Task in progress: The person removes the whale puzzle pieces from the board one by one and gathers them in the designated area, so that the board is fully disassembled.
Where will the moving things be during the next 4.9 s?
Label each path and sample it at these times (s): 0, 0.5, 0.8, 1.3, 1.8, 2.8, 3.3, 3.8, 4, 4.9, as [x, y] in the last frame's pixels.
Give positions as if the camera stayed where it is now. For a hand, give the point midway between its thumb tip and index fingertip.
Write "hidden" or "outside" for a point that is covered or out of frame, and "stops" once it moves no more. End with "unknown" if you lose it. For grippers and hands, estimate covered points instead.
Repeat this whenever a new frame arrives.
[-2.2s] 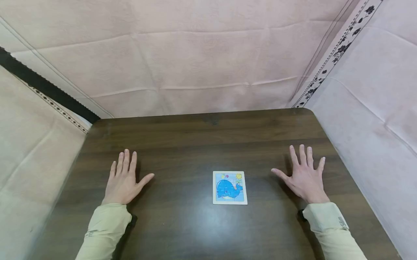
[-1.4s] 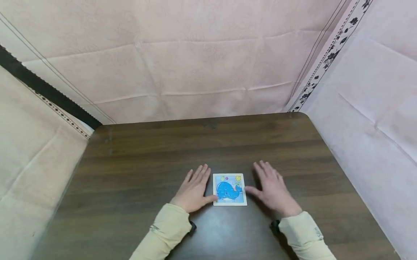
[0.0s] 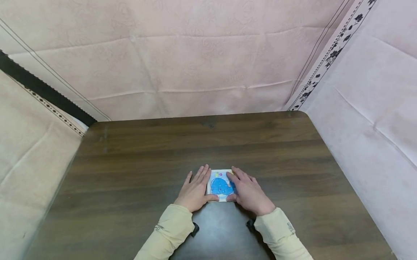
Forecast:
right hand: [225, 186] [215, 181] [212, 182] [211, 183] [210, 181] stops

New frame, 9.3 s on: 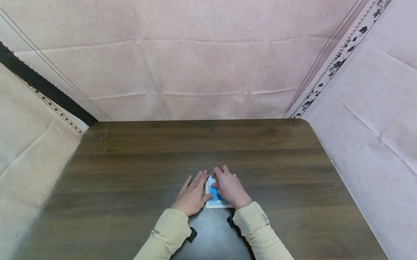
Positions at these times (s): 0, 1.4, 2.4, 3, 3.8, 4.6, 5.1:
light blue corner puzzle piece: [212, 181] [212, 181] [215, 183] [254, 179] stops
right hand: [210, 182] [211, 182] [215, 181] [253, 175] stops

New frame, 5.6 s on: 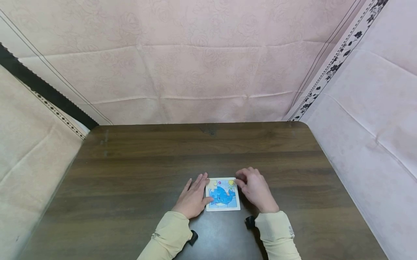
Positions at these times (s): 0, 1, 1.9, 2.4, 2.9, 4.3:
right hand: [235, 179] [219, 188] stops

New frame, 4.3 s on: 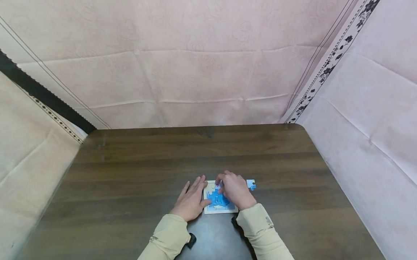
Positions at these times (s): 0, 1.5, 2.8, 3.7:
puzzle piece with pink spot: [218, 186] [218, 185] [220, 185] [231, 180]
right hand: [216, 188] [216, 187] [216, 187] [231, 180]

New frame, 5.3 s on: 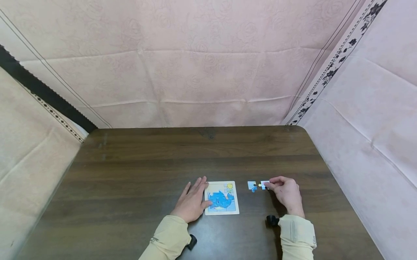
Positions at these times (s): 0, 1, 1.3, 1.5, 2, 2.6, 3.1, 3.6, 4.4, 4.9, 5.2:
right hand: [266, 184] [266, 184] [267, 185] [267, 185] [267, 185] [265, 183] [243, 183] [230, 190] [228, 191] stops

